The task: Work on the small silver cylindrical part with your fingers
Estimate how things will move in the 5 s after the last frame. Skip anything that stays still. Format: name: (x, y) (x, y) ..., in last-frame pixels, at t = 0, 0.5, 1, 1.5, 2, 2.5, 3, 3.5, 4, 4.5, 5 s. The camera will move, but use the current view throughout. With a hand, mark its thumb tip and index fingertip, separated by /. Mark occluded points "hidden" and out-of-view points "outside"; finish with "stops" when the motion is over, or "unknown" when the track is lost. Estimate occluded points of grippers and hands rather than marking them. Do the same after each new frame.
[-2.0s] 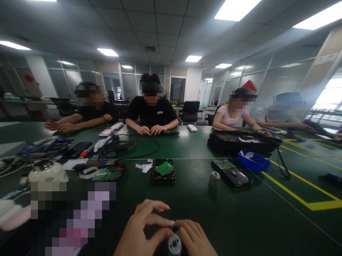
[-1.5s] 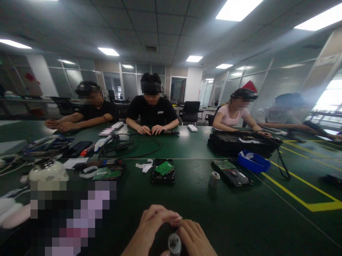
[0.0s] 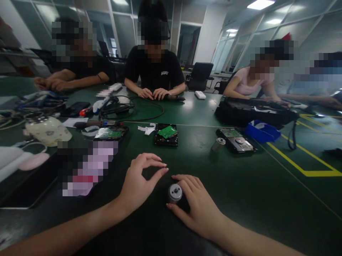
left hand: (163, 167)/(162, 166) (170, 192)/(181, 183) (177, 203)/(173, 172) (174, 202)/(171, 166) (178, 206)/(169, 165) (179, 208)/(170, 166) (178, 205)/(174, 170) (177, 205)/(172, 170) (178, 206)/(172, 169) (177, 207)/(175, 173) (177, 206)/(174, 173)
right hand: (170, 205)/(171, 186) (172, 204)/(171, 189) (186, 209)/(175, 178) (184, 195)/(185, 188) (192, 169)/(196, 173) (189, 172)/(197, 181) (181, 192)/(189, 198) (181, 185)/(194, 193) (188, 171)/(194, 176) (179, 191)/(194, 205) (181, 191)/(187, 187)

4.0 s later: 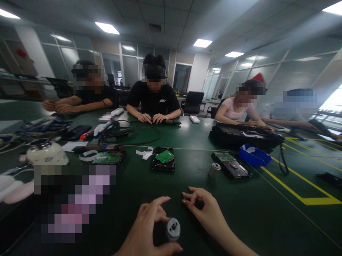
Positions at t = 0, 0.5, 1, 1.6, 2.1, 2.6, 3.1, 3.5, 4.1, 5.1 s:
right hand: (184, 200)/(191, 206) (176, 226)/(192, 243) (178, 226)/(183, 221) (190, 193)/(193, 197) (178, 223)/(190, 233) (178, 228)/(188, 245) (183, 217)/(190, 218) (178, 218)/(187, 224) (189, 192)/(194, 196) (180, 225)/(181, 212)

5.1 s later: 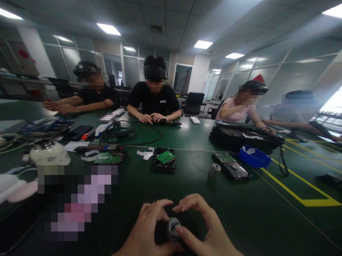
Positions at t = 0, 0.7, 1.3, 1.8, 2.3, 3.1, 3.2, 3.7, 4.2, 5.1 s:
left hand: (176, 245)/(172, 203) (178, 251)/(171, 203) (177, 248)/(172, 204) (175, 246)/(172, 203) (178, 249)/(171, 203) (176, 248)/(173, 204) (177, 249)/(172, 205) (177, 249)/(172, 205) (179, 252)/(172, 204) (179, 249)/(172, 204)
right hand: (181, 225)/(182, 212) (189, 195)/(193, 196) (174, 229)/(183, 238) (179, 224)/(183, 213) (192, 189)/(199, 194) (174, 228)/(186, 240) (173, 229)/(186, 234) (174, 227)/(185, 233) (191, 191)/(196, 194) (178, 220)/(192, 226)

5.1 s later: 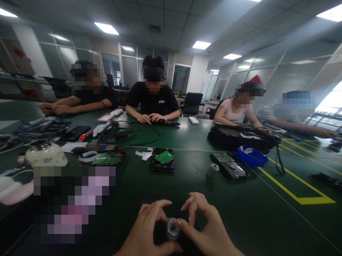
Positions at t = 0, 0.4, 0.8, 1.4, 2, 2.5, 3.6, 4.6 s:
right hand: (176, 220)/(190, 226) (176, 219)/(189, 230) (189, 192)/(196, 196) (173, 225)/(189, 238) (171, 228)/(186, 238) (176, 233)/(188, 235) (186, 192)/(193, 194) (194, 207)/(198, 234)

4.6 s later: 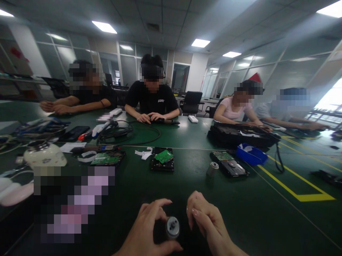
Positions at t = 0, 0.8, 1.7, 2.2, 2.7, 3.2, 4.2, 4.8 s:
right hand: (194, 206)/(198, 233) (182, 197)/(178, 194) (173, 224)/(172, 219) (175, 225)/(176, 220) (174, 227)/(171, 224) (186, 194)/(185, 189) (180, 217)/(182, 210) (189, 187)/(191, 188)

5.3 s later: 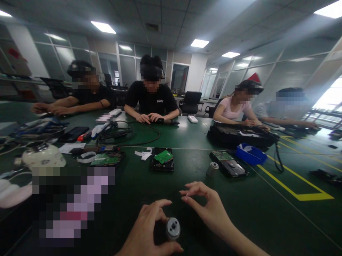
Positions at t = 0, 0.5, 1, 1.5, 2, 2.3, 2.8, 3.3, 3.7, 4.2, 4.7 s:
right hand: (184, 197)/(187, 198) (175, 221)/(180, 223) (173, 228)/(175, 225) (190, 189)/(191, 185) (175, 222)/(179, 222) (172, 228)/(179, 227) (174, 226)/(180, 229) (188, 192)/(189, 192) (178, 212)/(184, 217) (182, 215)/(188, 221) (180, 208)/(187, 213)

